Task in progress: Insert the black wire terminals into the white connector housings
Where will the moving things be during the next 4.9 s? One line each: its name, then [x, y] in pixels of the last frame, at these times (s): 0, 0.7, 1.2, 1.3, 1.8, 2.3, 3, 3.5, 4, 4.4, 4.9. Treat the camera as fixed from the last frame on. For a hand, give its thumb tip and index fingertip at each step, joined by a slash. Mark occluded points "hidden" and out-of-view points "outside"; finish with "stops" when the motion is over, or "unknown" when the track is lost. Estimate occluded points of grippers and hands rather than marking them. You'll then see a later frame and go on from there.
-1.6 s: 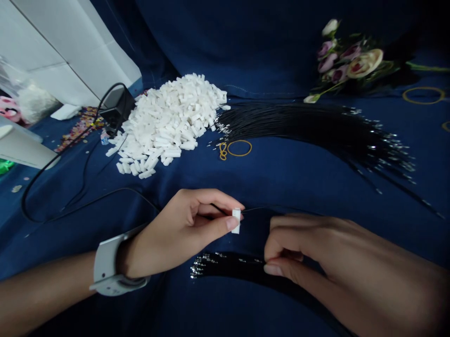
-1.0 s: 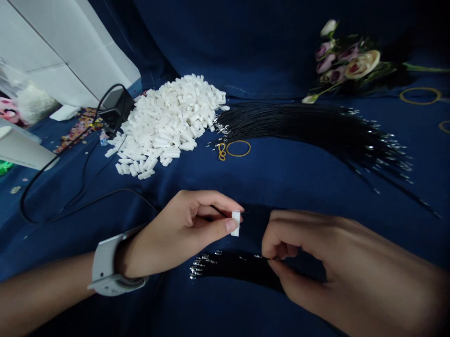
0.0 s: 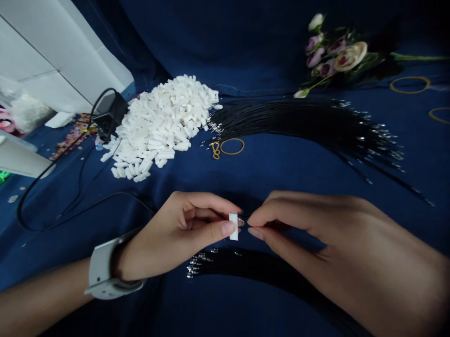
white connector housing: [233, 227] [234, 229] [233, 232] [232, 229] [229, 225] [230, 227] [232, 229] [229, 222] [225, 217] stops
black wire with metal terminals: [248, 224] [245, 223] [245, 227] [244, 225] [246, 222] [246, 222] [242, 225] [251, 212] [251, 207] [249, 209] [248, 212]
black wire with metal terminals: hidden hidden hidden hidden hidden hidden hidden hidden [253, 243] [245, 228] [242, 229]
left hand: [239, 226]/[244, 216] [242, 229]/[250, 223] [240, 230]/[248, 228] [239, 228]/[247, 227] [235, 222]/[242, 221] [235, 224]/[242, 223] [237, 226]/[245, 223] [234, 218]/[237, 215] [232, 216]/[235, 209] stops
right hand: [261, 220]/[248, 242] [277, 224]/[250, 237] [261, 222]/[256, 242] [257, 218]/[251, 232] [255, 220]/[260, 232] [253, 216]/[258, 231] [254, 220]/[251, 239] [277, 245]/[260, 259] [262, 234]/[269, 256] [250, 250]/[256, 248] [266, 230]/[262, 255]

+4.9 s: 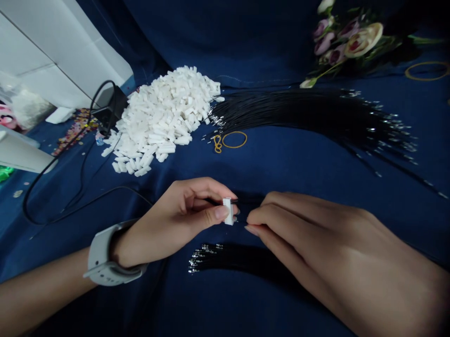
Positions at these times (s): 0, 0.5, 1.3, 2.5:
black wire with metal terminals: [255, 200] [253, 202] [263, 191] [257, 191]
black wire with metal terminals: [251, 205] [249, 207] [259, 196] [254, 195]
black wire with metal terminals: [245, 223] [242, 221] [250, 204] [250, 207]
left hand: [235, 209]/[239, 202] [238, 210]/[242, 204] [235, 200]/[235, 196] [236, 204]/[236, 198]
right hand: [269, 223]/[265, 248] [273, 229]/[254, 239] [277, 248]/[246, 254] [279, 218]/[266, 233]

